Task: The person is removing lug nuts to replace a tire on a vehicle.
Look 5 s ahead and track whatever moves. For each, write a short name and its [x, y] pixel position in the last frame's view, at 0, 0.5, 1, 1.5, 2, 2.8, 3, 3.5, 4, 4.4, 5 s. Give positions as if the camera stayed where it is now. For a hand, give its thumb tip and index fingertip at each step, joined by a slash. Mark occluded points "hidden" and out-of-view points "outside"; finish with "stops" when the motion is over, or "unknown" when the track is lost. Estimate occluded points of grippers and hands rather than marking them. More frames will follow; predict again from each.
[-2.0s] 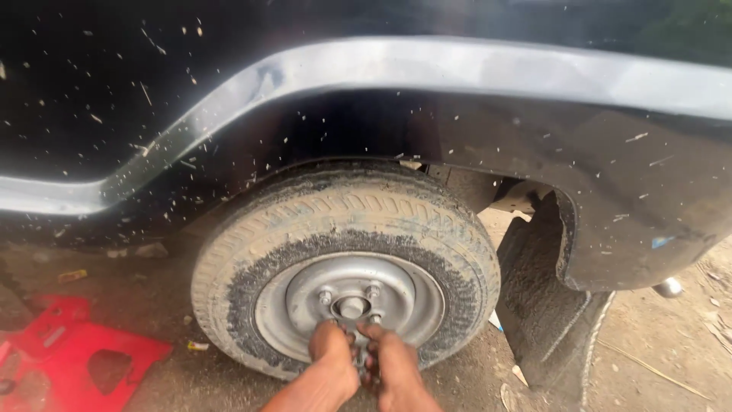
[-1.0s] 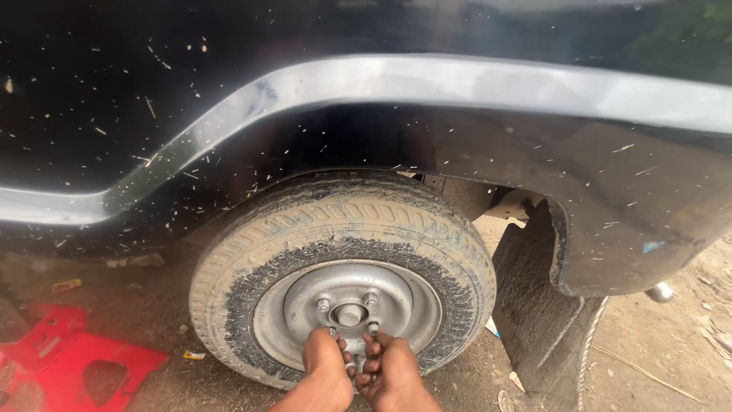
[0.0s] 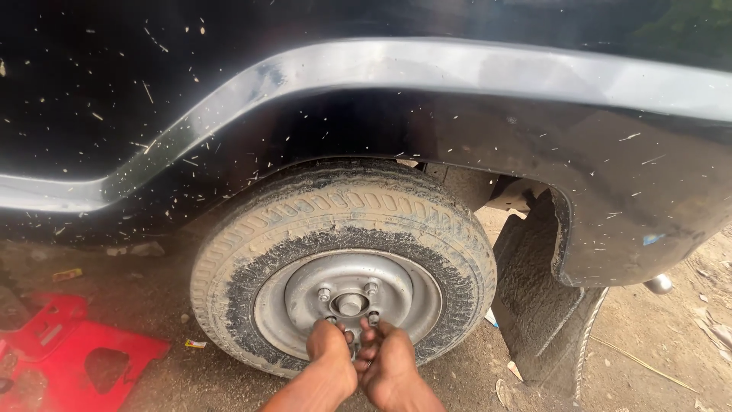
right hand: [381, 322]/[365, 323] [367, 324]/[373, 336] [384, 327]/[364, 327] [367, 325]/[365, 330] [422, 336]/[418, 334] [524, 245]/[509, 246] [526, 245]/[516, 246] [516, 281]/[494, 284] [482, 316]/[497, 317] [387, 326]/[367, 321] [377, 324]/[371, 324]

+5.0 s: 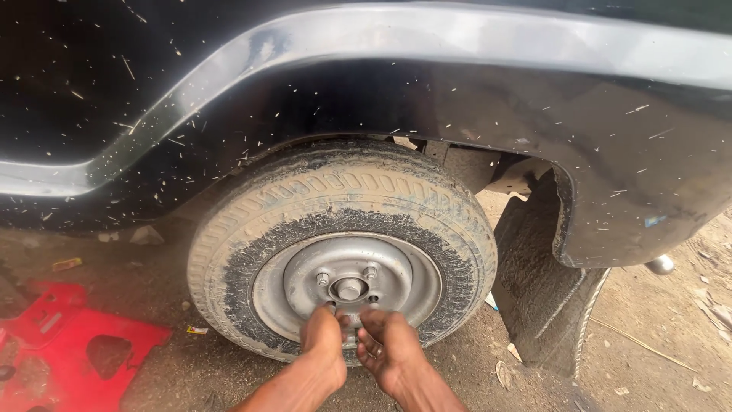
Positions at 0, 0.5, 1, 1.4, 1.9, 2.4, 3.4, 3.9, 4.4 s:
left hand: [329, 311]/[342, 312] [326, 315]/[343, 316] [329, 317]/[347, 315] [327, 312]/[341, 317] [327, 313]/[340, 314] [333, 317]/[341, 316] [342, 275]/[322, 282] [319, 288]/[316, 280] [337, 278]/[321, 291]
right hand: [370, 314]/[365, 314] [378, 303]/[367, 314] [378, 275]/[354, 280] [376, 277]/[372, 273] [375, 275]/[365, 279] [354, 279]/[360, 289] [368, 271]/[368, 273] [365, 275]/[367, 280] [365, 275]/[372, 279]

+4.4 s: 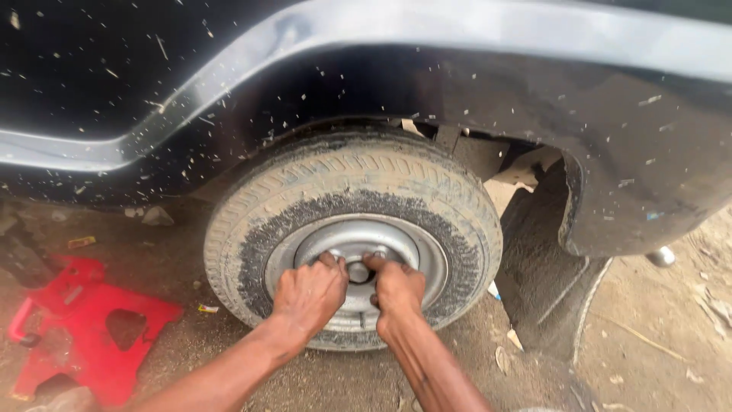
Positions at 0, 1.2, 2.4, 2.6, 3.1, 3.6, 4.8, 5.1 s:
left hand: [342, 262]/[325, 275] [322, 276]/[325, 265] [326, 274]/[334, 268] [333, 282]/[343, 264] [336, 282]/[340, 266] [329, 275]/[337, 268] [331, 281]/[339, 268] [344, 278]/[341, 269]
right hand: [369, 259]/[376, 263] [388, 262]/[377, 258] [392, 266]/[375, 267] [393, 272]/[390, 273] [402, 291]/[390, 280] [392, 306]/[379, 286] [393, 268]/[384, 267] [395, 269]/[382, 262]

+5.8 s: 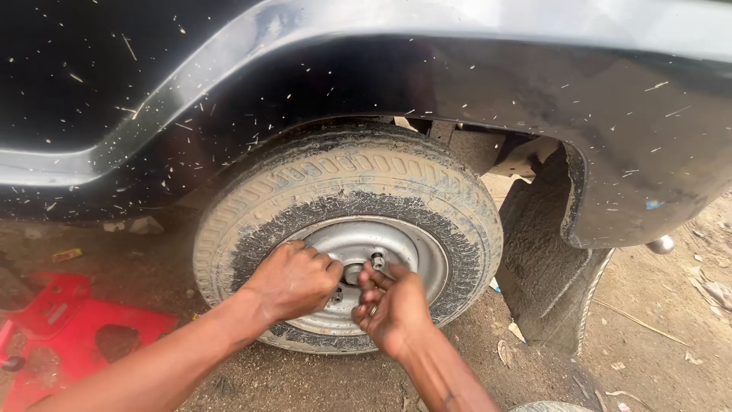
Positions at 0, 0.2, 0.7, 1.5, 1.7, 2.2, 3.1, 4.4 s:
chrome lug nut: [377, 261] [374, 259] [377, 258] [376, 260] [375, 260] [362, 290] hidden hidden
chrome lug nut: [331, 262] [328, 261] [330, 261] [329, 263] [329, 263] [326, 259] [322, 259] [315, 270]
left hand: [323, 278]/[327, 271] [340, 278]/[327, 267] [328, 283]/[329, 266] [325, 285]/[326, 268] [327, 272]/[322, 266] [317, 270]/[318, 261] [315, 277]/[308, 274] [322, 273]/[306, 304]
right hand: [388, 267]/[367, 270] [374, 268]/[373, 268] [389, 261]/[370, 271] [391, 262]/[364, 273] [374, 263]/[371, 271] [373, 258]/[363, 271] [343, 300]/[325, 300] [326, 309]/[323, 309]

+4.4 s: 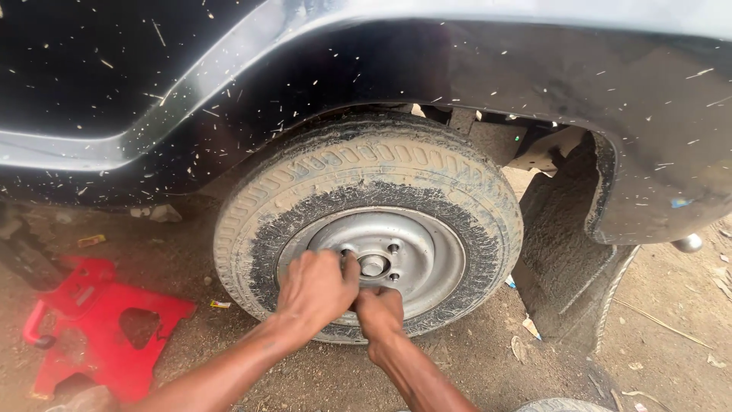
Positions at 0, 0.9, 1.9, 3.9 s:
left hand: [353, 260]/[336, 290] [338, 275]/[345, 281] [222, 256]/[228, 265] unknown
right hand: [353, 295]/[350, 295] [356, 297]/[359, 292] [480, 304]/[476, 304] unknown

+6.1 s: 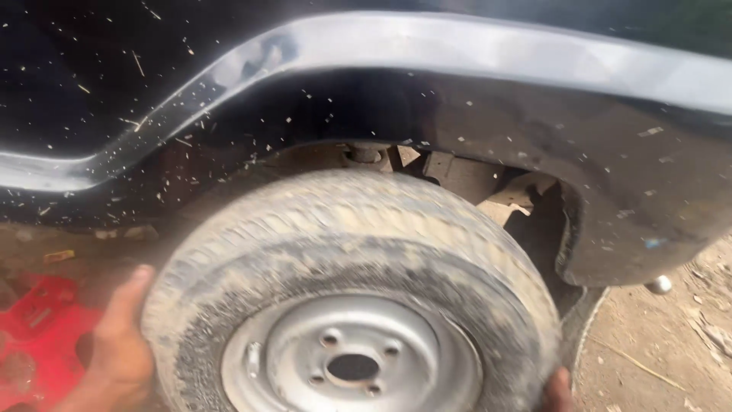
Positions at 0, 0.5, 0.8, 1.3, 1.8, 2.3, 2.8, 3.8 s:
dusty gray spare wheel: [352, 326] [337, 275] [330, 267] stops
left hand: [141, 275]/[183, 271] [164, 270]/[197, 263] [170, 282]/[199, 270] [170, 287]/[192, 274] outside outside outside [320, 383]/[327, 391]

